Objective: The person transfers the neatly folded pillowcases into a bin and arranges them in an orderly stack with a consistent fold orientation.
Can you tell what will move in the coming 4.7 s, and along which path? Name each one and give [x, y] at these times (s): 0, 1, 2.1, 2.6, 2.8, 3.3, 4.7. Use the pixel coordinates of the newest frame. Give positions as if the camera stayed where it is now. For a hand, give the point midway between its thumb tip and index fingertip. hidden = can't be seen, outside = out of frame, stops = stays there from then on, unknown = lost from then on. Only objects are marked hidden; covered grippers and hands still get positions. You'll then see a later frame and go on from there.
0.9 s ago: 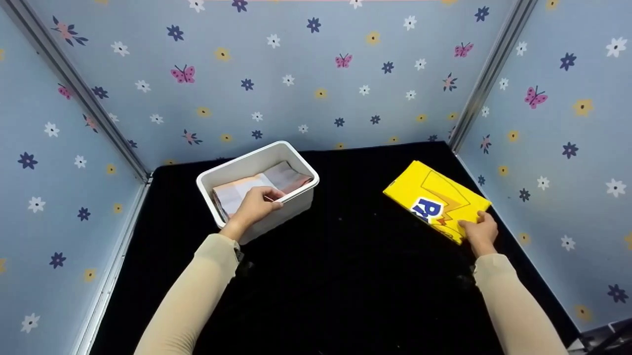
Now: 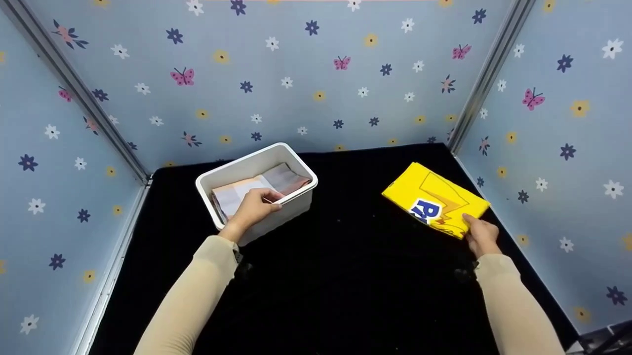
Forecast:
folded yellow Pikachu-print cloth: [434, 200] [436, 196] [434, 186] [432, 179] [431, 176] [421, 175] [378, 181]
left hand: [275, 199] [274, 199] [275, 194] [285, 190] [291, 190] [307, 199] [318, 204]
right hand: [459, 211] [456, 193] [453, 175] [447, 163] [443, 158] [433, 151] [390, 145]

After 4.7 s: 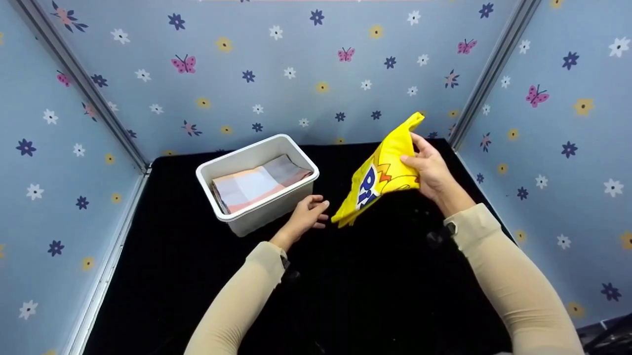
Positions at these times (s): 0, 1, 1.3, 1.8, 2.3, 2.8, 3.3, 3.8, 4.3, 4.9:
folded yellow Pikachu-print cloth: [380, 175] [369, 184] [373, 182] [375, 186] [361, 185] [350, 178] [337, 175] [321, 175] [303, 172] [282, 162]
left hand: [319, 196] [333, 194] [326, 190] [320, 179] [310, 165] [293, 155] [283, 157] [266, 161] [247, 160] [225, 157]
right hand: [394, 138] [384, 146] [395, 150] [408, 161] [396, 168] [387, 168] [374, 162] [358, 159] [340, 153] [319, 139]

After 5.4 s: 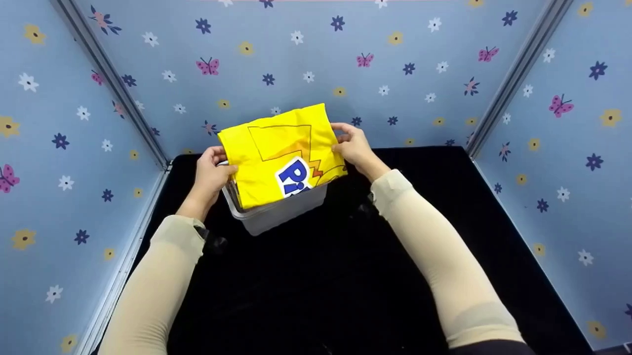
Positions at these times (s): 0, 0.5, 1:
folded yellow Pikachu-print cloth: [282, 156] [273, 155] [270, 164]
left hand: [228, 155] [220, 156] [219, 165]
right hand: [323, 134] [314, 134] [310, 149]

